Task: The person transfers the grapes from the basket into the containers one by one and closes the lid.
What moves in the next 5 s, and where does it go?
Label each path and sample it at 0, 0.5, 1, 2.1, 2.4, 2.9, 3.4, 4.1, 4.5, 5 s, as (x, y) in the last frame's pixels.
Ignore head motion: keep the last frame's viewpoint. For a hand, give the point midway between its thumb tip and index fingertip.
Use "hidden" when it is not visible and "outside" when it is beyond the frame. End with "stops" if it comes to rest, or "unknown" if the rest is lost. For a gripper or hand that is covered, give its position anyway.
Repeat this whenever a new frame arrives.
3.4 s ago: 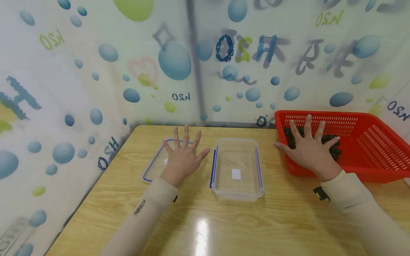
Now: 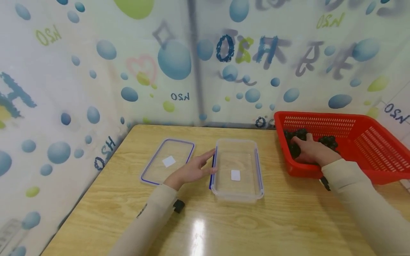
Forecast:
bunch of dark grapes: hidden (297, 143) (300, 139) (236, 152) (234, 157) stops

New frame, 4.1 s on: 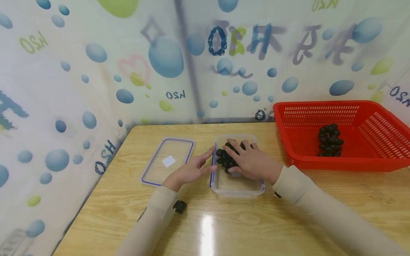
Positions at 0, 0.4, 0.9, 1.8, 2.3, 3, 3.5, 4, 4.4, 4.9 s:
bunch of dark grapes: (330, 141) (330, 141) (330, 141) hidden hidden (319, 123) (261, 140) (244, 161) (243, 168) (236, 173)

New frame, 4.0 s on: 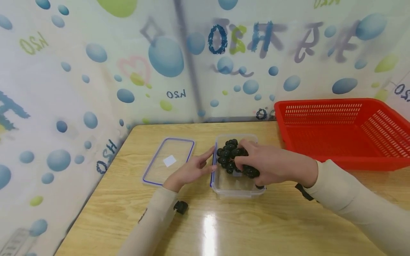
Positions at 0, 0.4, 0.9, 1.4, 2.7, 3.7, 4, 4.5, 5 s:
bunch of dark grapes: (244, 161) (244, 168) (236, 173) (235, 175) (233, 177) (238, 178) stops
clear plastic lid with blue rim: (169, 161) (169, 161) (169, 161) (169, 161) (169, 161) (168, 163) (167, 163) (170, 157) (196, 144)
right hand: (245, 177) (237, 177) (230, 179) (226, 180) (223, 186) (180, 159) (177, 160) (180, 151) (206, 135)

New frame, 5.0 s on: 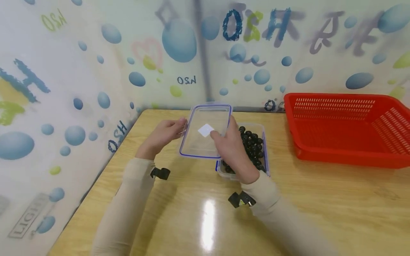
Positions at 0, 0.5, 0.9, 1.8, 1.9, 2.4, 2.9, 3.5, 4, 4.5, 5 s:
clear plastic lid with blue rim: (206, 131) (243, 142) (245, 144) (255, 102) (259, 103) (247, 128) (245, 148) stops
left hand: (184, 122) (220, 130) (222, 133) (218, 109) (215, 109) (216, 124) (221, 143) (222, 145) (221, 146) (221, 149) (222, 150)
right hand: (216, 123) (263, 128) (268, 126) (292, 102) (296, 105) (269, 121) (261, 136) (259, 139) (261, 143) (261, 147) (262, 143)

